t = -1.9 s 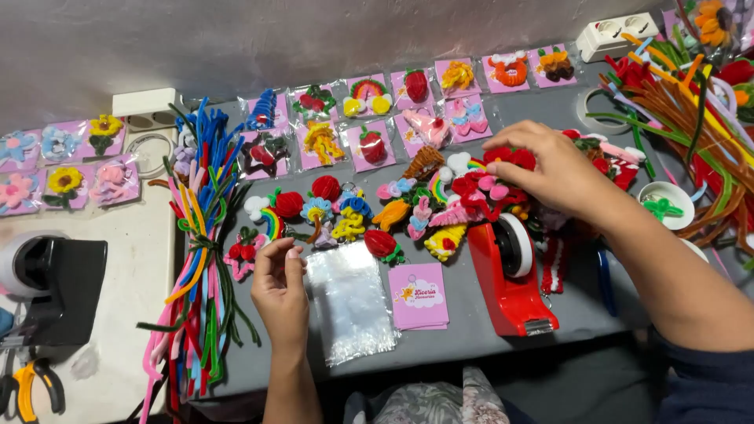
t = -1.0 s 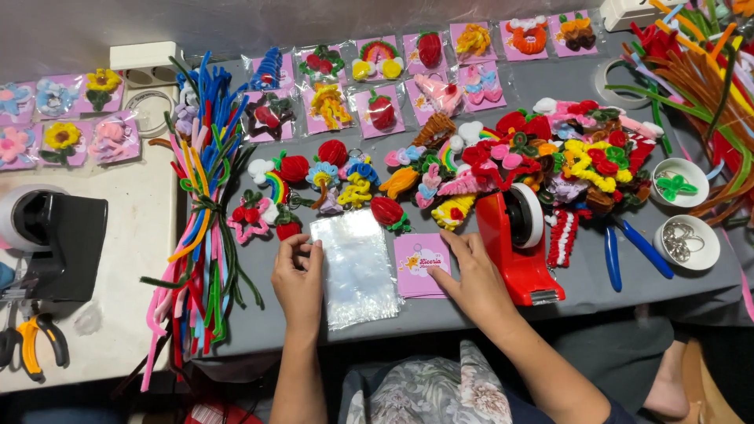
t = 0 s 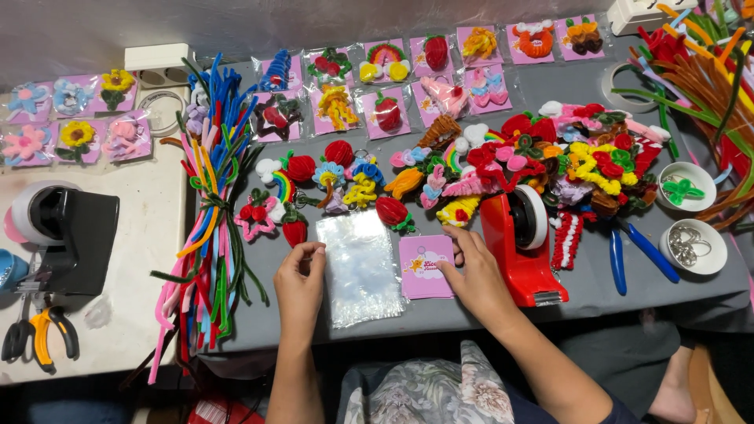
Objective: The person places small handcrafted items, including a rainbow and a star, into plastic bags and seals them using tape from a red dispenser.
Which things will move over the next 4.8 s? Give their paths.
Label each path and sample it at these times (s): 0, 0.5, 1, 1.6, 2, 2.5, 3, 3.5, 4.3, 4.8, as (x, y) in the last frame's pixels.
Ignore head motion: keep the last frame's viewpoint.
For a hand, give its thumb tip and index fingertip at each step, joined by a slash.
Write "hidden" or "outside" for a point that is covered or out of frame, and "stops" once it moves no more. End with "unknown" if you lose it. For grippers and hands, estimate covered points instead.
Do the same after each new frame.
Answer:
pink logo card in clear plastic bag: (426, 265) (431, 264) (479, 203) (431, 266) (428, 270) (436, 294) (439, 275) (400, 232) (388, 222) (391, 232)
pastel pipe-cleaner rainbow with white clouds: (641, 127) (641, 127) (641, 127) (641, 127) (641, 127) (641, 127) (641, 127) (646, 116) (652, 102) (672, 94)
left hand: (319, 252)/(323, 250) (322, 251)/(330, 243) (388, 267)/(396, 266) (401, 257)/(409, 253) (427, 284)/(429, 278) (441, 287)/(441, 285) (430, 263)/(439, 257) (380, 210)/(384, 229) (365, 204)/(374, 210) (367, 212)/(370, 225)
right hand: (442, 264)/(446, 228) (453, 252)/(446, 237) (525, 216)/(534, 206) (465, 242)/(451, 235) (456, 253)/(447, 245) (452, 271)/(460, 273) (454, 238)/(456, 237) (600, 113)/(602, 109) (655, 105)/(660, 96) (682, 89)/(692, 74)

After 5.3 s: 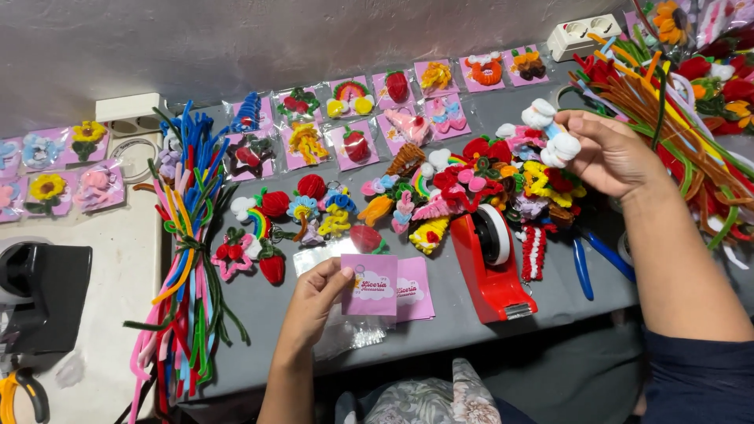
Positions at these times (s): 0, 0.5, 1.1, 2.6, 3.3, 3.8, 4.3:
pink logo card in clear plastic bag: (369, 285) (362, 288) (352, 282) (358, 287) (361, 290) (337, 283) (344, 279)
pastel pipe-cleaner rainbow with white clouds: (553, 130) (532, 138) (532, 139) (544, 138) stops
pink, yellow and green pipe-cleaner rainbow with clouds: (423, 179) (423, 179) (423, 179) (444, 166) (439, 189) (433, 166) (426, 173)
left hand: (350, 269)/(363, 266) (343, 274)/(353, 274) (333, 270)/(342, 269) (339, 273)/(348, 273) (341, 275)/(351, 278) (316, 272)/(321, 281) (324, 268)/(329, 273)
right hand: (570, 128)/(559, 119) (542, 140)/(533, 126) (524, 125)/(529, 134) (459, 163)/(451, 164) (459, 184)/(460, 186) (437, 154)/(434, 158) (553, 135)/(569, 133)

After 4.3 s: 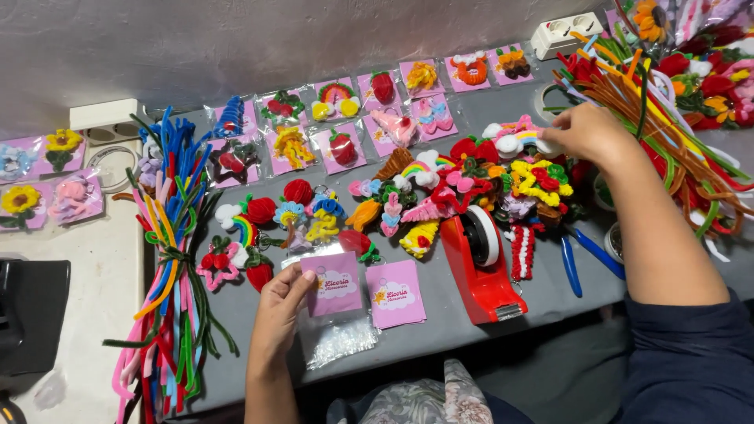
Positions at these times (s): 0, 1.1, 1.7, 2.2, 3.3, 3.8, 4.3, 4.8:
pink logo card in clear plastic bag: (332, 284) (365, 303) (383, 312) (400, 314) (385, 316) (381, 306) (374, 304) (361, 286)
pastel pipe-cleaner rainbow with white clouds: (527, 139) (472, 246) (441, 247) (413, 271) (378, 275) (361, 277) (356, 274) (343, 279)
left hand: (312, 274)/(317, 278) (344, 289)/(355, 293) (377, 300)/(385, 288) (391, 296)/(401, 288) (383, 281)/(388, 272) (377, 276)/(381, 263) (324, 269)/(362, 254) (331, 277)/(347, 254)
right hand: (538, 133)/(553, 130) (484, 243)/(492, 241) (453, 219)/(449, 214) (420, 245)/(419, 241) (393, 255)/(389, 248) (388, 263)/(388, 252) (392, 267)/(380, 243) (399, 286)/(397, 278)

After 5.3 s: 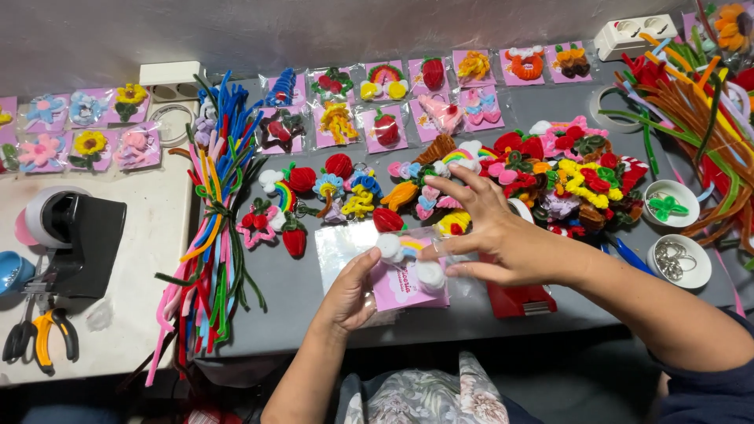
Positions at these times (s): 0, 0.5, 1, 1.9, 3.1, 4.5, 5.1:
pink logo card in clear plastic bag: (404, 276) (408, 276) (396, 259) (406, 267) (415, 267) (416, 281) (402, 265)
pastel pipe-cleaner rainbow with white clouds: (411, 253) (427, 257) (414, 242) (411, 241) (420, 255) (422, 264) (412, 250)
left hand: (381, 248)/(401, 242) (389, 249)/(409, 241) (365, 241)/(383, 228) (376, 248)/(398, 233) (393, 250)/(404, 239) (399, 250)/(410, 246) (386, 241)/(397, 236)
right hand: (444, 271)/(419, 260) (439, 294)/(429, 264) (443, 274)/(439, 245) (441, 264)/(435, 239) (439, 257)/(428, 242) (443, 256)/(431, 252) (450, 276)/(443, 272)

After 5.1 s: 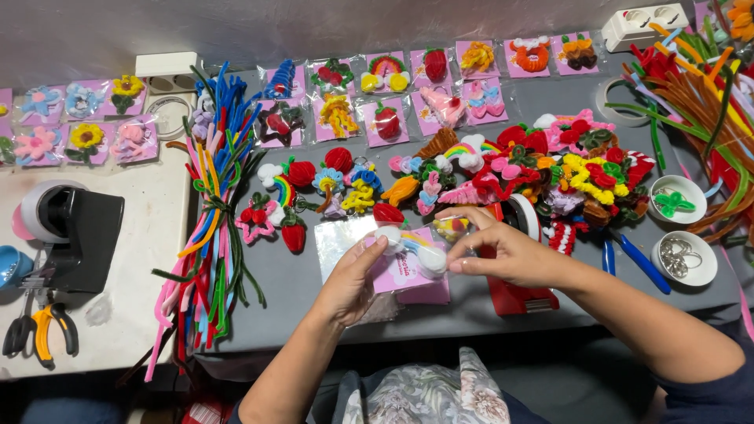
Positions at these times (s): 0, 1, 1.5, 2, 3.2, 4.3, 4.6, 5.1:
pink logo card in clear plastic bag: (403, 261) (406, 276) (407, 274) (416, 272) stops
pastel pipe-cleaner rainbow with white clouds: (413, 246) (406, 258) (408, 257) (408, 242) (412, 251) (415, 253) (421, 257) (440, 264)
left hand: (387, 237)/(398, 232) (388, 239)/(403, 238) (390, 240)/(403, 236) (391, 239)/(404, 235) (388, 244)/(398, 228) (398, 244)/(407, 245) (397, 243)/(413, 247) (391, 241)/(412, 233)
right hand: (452, 273)/(444, 269) (439, 277)/(424, 261) (433, 296)/(430, 264) (449, 244)/(443, 251) (445, 277)/(430, 247) (446, 260)/(444, 246) (445, 290)/(423, 264) (439, 301)/(450, 267)

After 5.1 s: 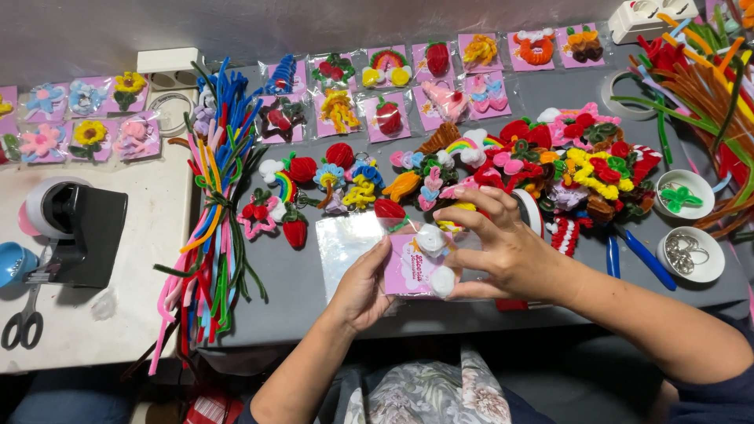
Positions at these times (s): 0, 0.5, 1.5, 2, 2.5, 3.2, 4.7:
pink logo card in clear plastic bag: (416, 266) (407, 261) (397, 240) (387, 240) (395, 240) (404, 247) (412, 242)
pastel pipe-cleaner rainbow with white clouds: (441, 259) (435, 253) (419, 242) (408, 242) (406, 242) (409, 244) (414, 242)
left hand: (392, 237)/(413, 229) (379, 242)/(405, 238) (438, 264)/(438, 249) (413, 267)/(417, 238) (423, 265)/(421, 231) (392, 253)/(413, 243) (412, 266)/(419, 257)
right hand: (440, 297)/(451, 262) (445, 284)/(441, 260) (416, 275)/(424, 248) (439, 263)/(426, 256) (444, 259)/(428, 246) (453, 248)/(434, 240) (450, 245)/(448, 235)

